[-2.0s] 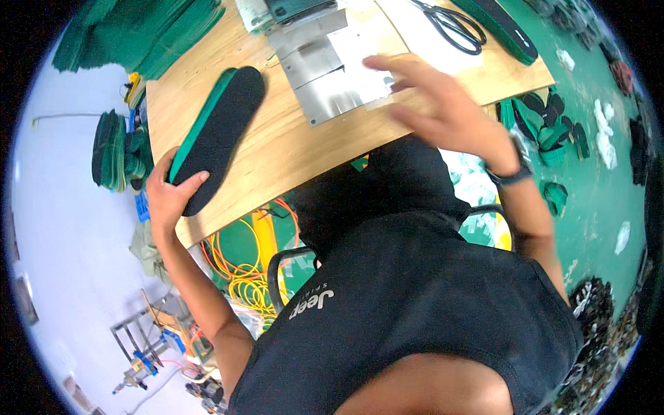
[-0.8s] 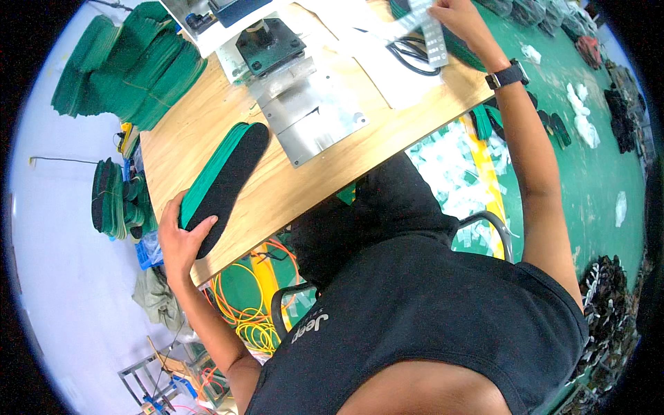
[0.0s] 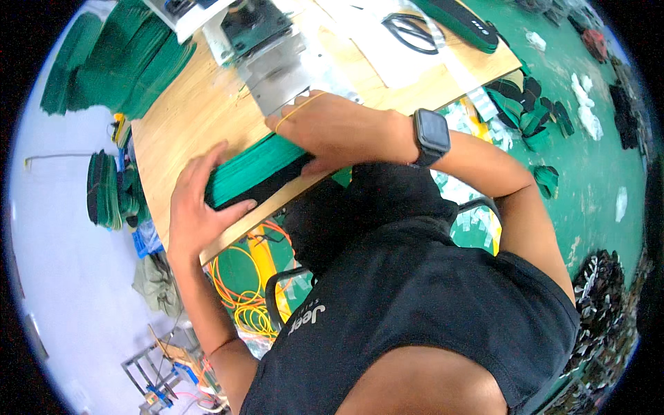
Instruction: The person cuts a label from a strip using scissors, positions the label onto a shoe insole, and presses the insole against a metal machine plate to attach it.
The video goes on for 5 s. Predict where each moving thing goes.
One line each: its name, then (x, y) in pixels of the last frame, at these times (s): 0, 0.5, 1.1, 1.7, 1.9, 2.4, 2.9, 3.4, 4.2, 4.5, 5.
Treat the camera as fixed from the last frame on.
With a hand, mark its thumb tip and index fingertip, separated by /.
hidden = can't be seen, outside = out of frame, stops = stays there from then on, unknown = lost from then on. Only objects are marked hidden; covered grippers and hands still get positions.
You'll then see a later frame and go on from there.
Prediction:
stack of black and green insoles: (259, 171) (268, 143) (263, 147) (278, 146) (276, 145) (277, 146) (264, 138) (265, 136) (242, 109) stops
translucent printed label strip: (441, 44) (441, 44) (441, 44) (441, 44) (441, 44) (441, 44) (441, 44) (441, 44) (441, 44) (441, 44) (440, 60)
left hand: (246, 203)/(224, 147) (237, 194)/(203, 157) (241, 189)/(211, 156) (213, 164)/(211, 147) (191, 172)/(208, 150) (243, 204)/(186, 155) (239, 196)/(180, 152) (238, 195)/(181, 148) (220, 162)/(175, 122) (177, 176)/(148, 157) (362, 95)/(378, 99)
right hand: (312, 145)/(281, 101) (330, 140)/(309, 98) (314, 141)/(301, 101) (314, 98)/(318, 82) (341, 86)/(334, 78) (354, 132)/(344, 85) (328, 119)/(324, 66) (338, 115)/(319, 74) (310, 81)/(308, 57) (340, 53)/(335, 21) (420, 29)/(420, 34)

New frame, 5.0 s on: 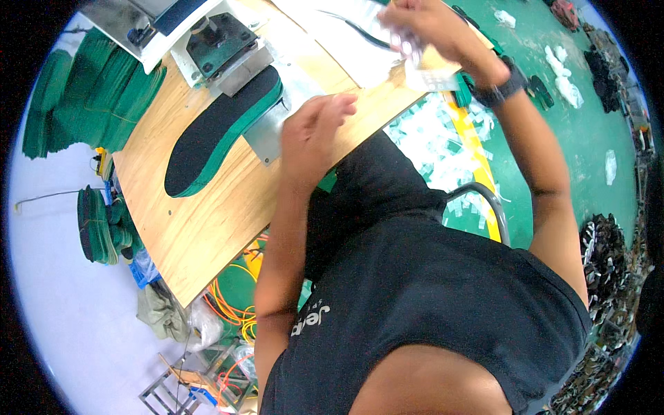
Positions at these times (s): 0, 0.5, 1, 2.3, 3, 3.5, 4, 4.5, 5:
translucent printed label strip: (410, 54) (331, 117) (308, 140) (296, 165) (306, 182) (375, 156) (348, 166) (337, 200) (293, 154)
black scissors: (365, 31) (365, 22) (425, 40) (370, 177) (364, 179) (420, 77) (394, 31) stops
left hand: (335, 99)/(352, 100) (321, 114)/(325, 110) (295, 129)/(303, 129) (288, 152)/(294, 149) (306, 159)/(308, 156) (365, 149)/(365, 148) (318, 128)/(320, 118) (326, 162)/(324, 137) (286, 154)/(270, 152)
right hand: (388, 23)/(388, 28) (378, 31)/(385, 21) (411, 24)/(409, 24) (393, 221)/(353, 165) (386, 222)/(346, 170) (402, 80)/(405, 61) (346, 139)/(339, 125) (324, 152)/(321, 153) (314, 170)/(330, 161)

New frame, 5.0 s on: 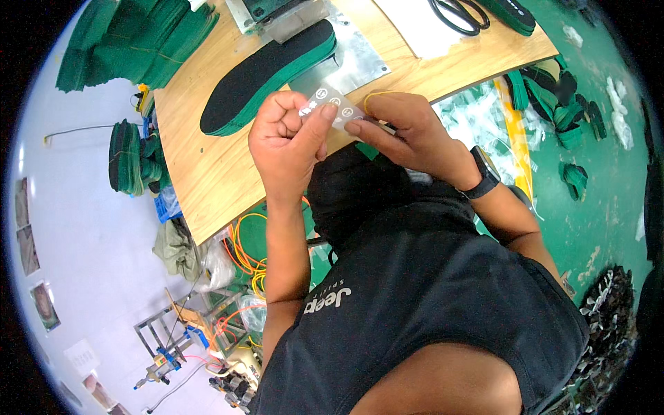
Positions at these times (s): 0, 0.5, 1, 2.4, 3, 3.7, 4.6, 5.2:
stack of black and green insoles: (262, 76) (277, 69) (275, 76) (270, 79) (270, 80) (275, 77) (272, 80) (275, 68)
translucent printed label strip: (334, 110) (338, 86) (339, 86) (346, 90) (344, 94) (382, 84) (347, 94) (372, 92)
left hand: (328, 109)/(311, 105) (280, 75)/(256, 48) (288, 77)/(268, 51) (235, 72)/(239, 72) (249, 72)/(247, 68) (260, 67)/(252, 54) (259, 68)/(253, 71) (273, 70)/(259, 75)
right hand: (354, 131)/(373, 125) (332, 67)/(332, 83) (329, 55)/(325, 67) (337, 47)/(335, 61) (330, 47)/(330, 64) (388, 27)/(378, 36) (331, 48)/(336, 67) (371, 32)/(365, 43)

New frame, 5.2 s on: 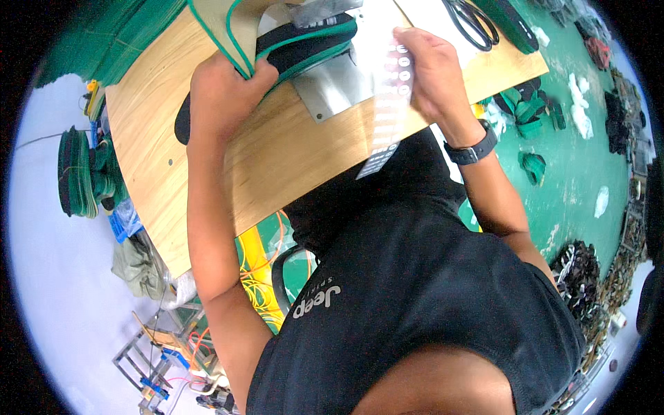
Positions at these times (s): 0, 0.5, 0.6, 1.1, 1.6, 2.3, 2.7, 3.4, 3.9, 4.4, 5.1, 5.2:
stack of black and green insoles: (270, 57) (246, 69) (247, 70) (269, 60) (262, 65) (244, 71) (268, 60) (244, 70) (256, 68) (266, 54) (237, 76) (236, 77)
translucent printed label strip: (390, 95) (359, 91) (360, 91) (362, 97) (395, 90) (361, 98) (362, 100) (360, 92) (364, 105) (361, 99) stops
left hand: (271, 59)/(248, 64) (217, 55)/(216, 47) (219, 53)/(216, 49) (283, 71)/(261, 42) (244, 55)/(237, 55) (218, 59)/(217, 51) (281, 76)/(258, 40) (215, 54)/(213, 46) (241, 66)/(230, 49) (270, 76)/(250, 61) (209, 56)/(202, 50) (211, 58)/(204, 54)
right hand: (399, 30)/(388, 41) (345, 40)/(346, 57) (346, 41)/(347, 57) (354, 36)/(353, 59) (396, 29)/(390, 38) (342, 46)/(348, 64) (347, 44)/(351, 63) (342, 44)/(348, 64) (343, 47)/(351, 72) (361, 42)/(362, 63) (343, 47)/(351, 67) (341, 47)/(351, 68)

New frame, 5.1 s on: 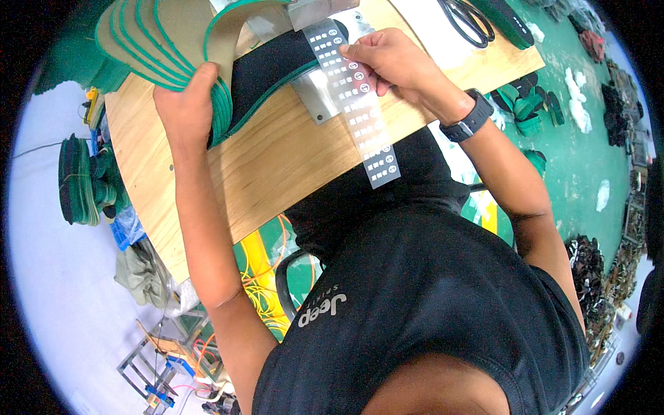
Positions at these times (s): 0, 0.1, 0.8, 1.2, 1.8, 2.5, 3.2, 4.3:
stack of black and green insoles: (237, 81) (236, 82) (262, 59) (238, 76) (243, 77) (258, 61) (234, 77) (243, 76)
translucent printed label strip: (358, 104) (357, 104) (358, 102) (356, 101) (358, 107) (366, 85) (352, 89) (353, 95)
left hand: (209, 62)/(202, 55) (211, 63)/(204, 59) (269, 80)/(244, 58) (220, 62)/(213, 56) (224, 67)/(213, 62) (259, 74)/(235, 39) (215, 70)/(207, 62) (227, 70)/(214, 62)
right hand: (342, 50)/(349, 70) (340, 50)/(350, 71) (349, 48)/(356, 70) (344, 45)/(351, 64) (339, 52)/(350, 72) (364, 38)/(367, 57) (341, 42)/(345, 60) (337, 47)/(350, 72)

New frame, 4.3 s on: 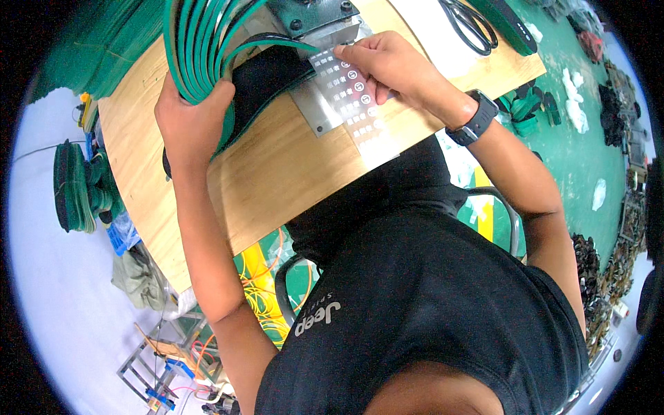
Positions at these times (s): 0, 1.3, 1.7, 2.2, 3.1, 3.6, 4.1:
stack of black and green insoles: (239, 83) (263, 70) (261, 72) (263, 73) (216, 101) stops
translucent printed label strip: (353, 102) (364, 94) (385, 63) (431, 39) (364, 97) (363, 107) (366, 105)
left hand: (222, 77)/(208, 68) (265, 101)/(233, 49) (261, 97)/(236, 51) (265, 99)/(231, 45) (193, 100)/(178, 88) (200, 91)/(186, 83) (192, 90)/(179, 84)
right hand: (336, 52)/(349, 78) (365, 40)/(359, 53) (408, 25)/(399, 33) outside (352, 55)/(364, 75) (352, 74)/(374, 94) (352, 75)/(373, 96)

